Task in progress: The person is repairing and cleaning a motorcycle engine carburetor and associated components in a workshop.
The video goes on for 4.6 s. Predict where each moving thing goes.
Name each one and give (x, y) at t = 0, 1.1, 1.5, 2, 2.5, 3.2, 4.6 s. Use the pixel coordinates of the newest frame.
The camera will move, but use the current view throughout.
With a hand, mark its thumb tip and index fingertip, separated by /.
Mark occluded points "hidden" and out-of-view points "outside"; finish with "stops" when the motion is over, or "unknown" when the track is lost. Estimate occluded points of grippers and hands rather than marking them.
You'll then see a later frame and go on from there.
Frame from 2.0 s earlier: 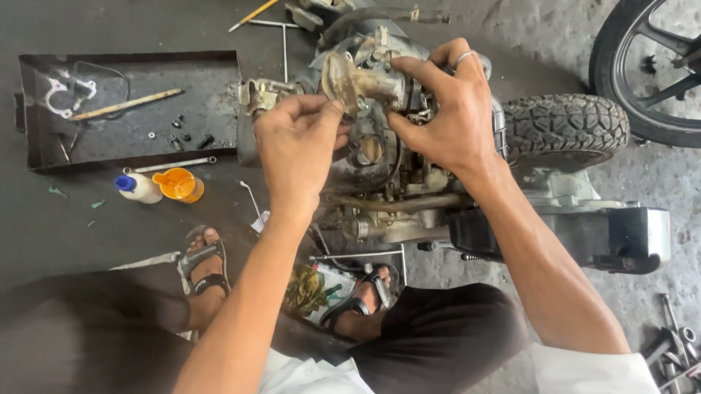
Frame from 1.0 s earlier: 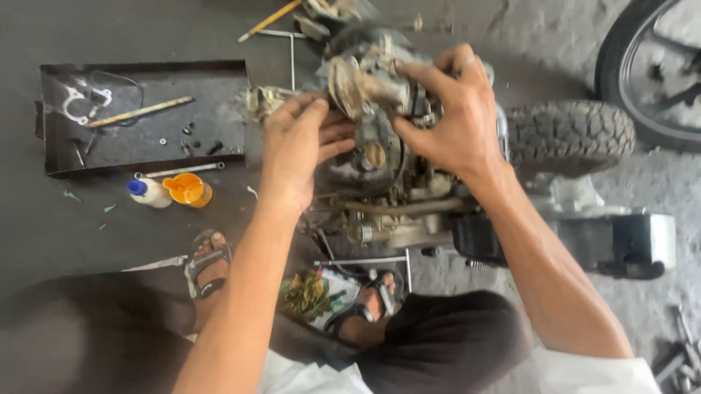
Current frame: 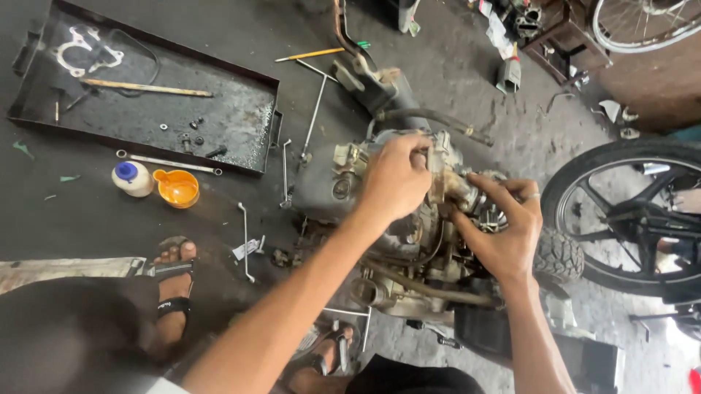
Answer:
metal carburetor with intake manifold: (460, 188) (465, 197) (468, 193) (462, 190) (467, 187) (477, 189) (461, 196)
left hand: (420, 153)/(428, 143) (433, 161)/(443, 162) (439, 146)/(446, 153) (443, 151)/(442, 163) (444, 166)/(446, 168) (454, 188)/(451, 166) (442, 194)/(427, 186)
right hand: (461, 213)/(477, 177) (469, 225)/(484, 188) (470, 221)/(488, 184) (467, 217)/(483, 181) (468, 218)/(485, 181) (482, 213)/(515, 168) (465, 218)/(471, 183)

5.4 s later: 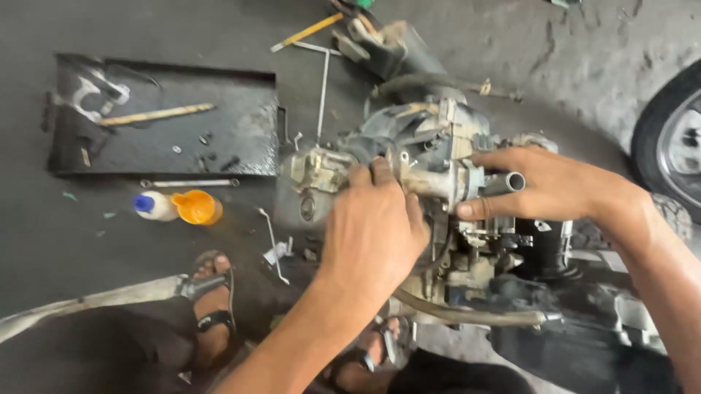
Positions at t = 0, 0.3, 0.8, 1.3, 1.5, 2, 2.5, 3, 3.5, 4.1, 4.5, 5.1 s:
metal carburetor with intake manifold: (455, 184) (451, 180) (443, 190) (436, 191) (435, 189) (430, 172) (427, 184) (438, 193) (450, 169) (457, 194) (437, 195) (433, 193)
left hand: (406, 196)/(369, 159) (393, 183)/(369, 143) (367, 148)/(381, 140) (365, 162)/(383, 156) (362, 167)/(379, 158) (403, 154)/(398, 144) (398, 161)/(411, 148) (397, 161)/(401, 148) (364, 189)/(378, 185) (394, 212)/(415, 202) (399, 217)/(415, 208) (407, 163)/(409, 153)
right hand: (458, 217)/(478, 158) (456, 217)/(473, 162) (457, 208)/(457, 172) (464, 204)/(475, 187) (459, 208)/(469, 186) (443, 230)/(479, 189) (365, 202)/(369, 193) (377, 211)/(386, 200) (408, 226)/(422, 202) (436, 247)/(398, 231) (416, 261)/(385, 239) (416, 262)/(412, 233)

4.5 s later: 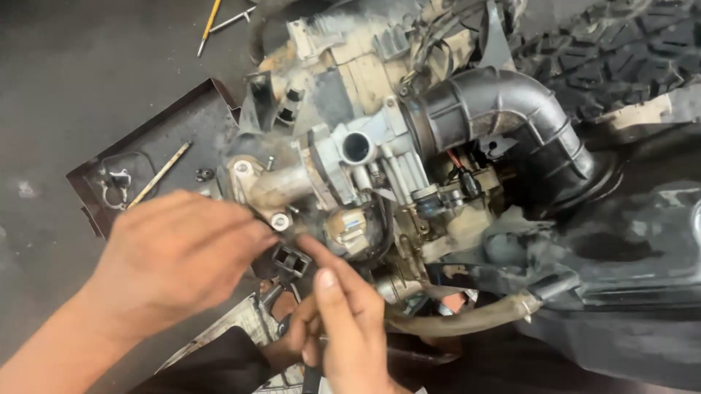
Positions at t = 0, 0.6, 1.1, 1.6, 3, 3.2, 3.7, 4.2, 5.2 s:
metal carburetor with intake manifold: (323, 166) (327, 174) (344, 172) (357, 180) (245, 188) (267, 172) (312, 160) (349, 174) (375, 92)
crumpled green-yellow rag: (367, 298) (367, 298) (367, 298) (367, 298) (367, 298) (367, 298) (367, 298) (367, 298) (373, 340)
left hand: (254, 249)/(260, 231) (245, 160)/(263, 130) (265, 165)/(280, 142) (270, 199)/(288, 160) (234, 253)/(230, 237) (224, 225)/(212, 205) (220, 168)/(217, 138) (142, 171)/(136, 129) (377, 357)/(377, 328)
right hand: (321, 277)/(302, 247) (315, 285)/(319, 231) (312, 303)/(314, 238) (333, 278)/(327, 231) (326, 246)/(293, 210) (329, 233)/(314, 200) (340, 239)/(332, 204) (367, 247)/(371, 209) (365, 320)/(369, 308)

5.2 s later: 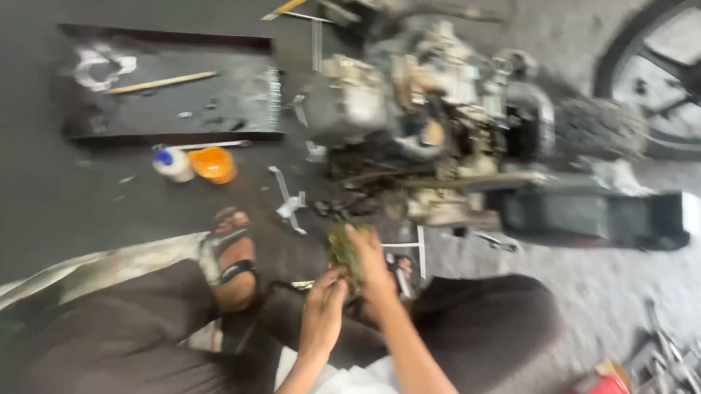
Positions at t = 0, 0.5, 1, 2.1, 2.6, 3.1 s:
crumpled green-yellow rag: (345, 254) (388, 244) hidden (375, 305) (364, 304) (330, 250)
left hand: (336, 275)/(336, 260) outside/(125, 346) (169, 323)/(155, 319) (216, 143)/(222, 139) (224, 150)/(228, 150) (251, 131)/(253, 128)
right hand: (345, 236)/(342, 238) (371, 243)/(374, 242) (361, 256)/(367, 256) (356, 304)/(361, 299) (349, 300)/(355, 296) (345, 212)/(334, 220)

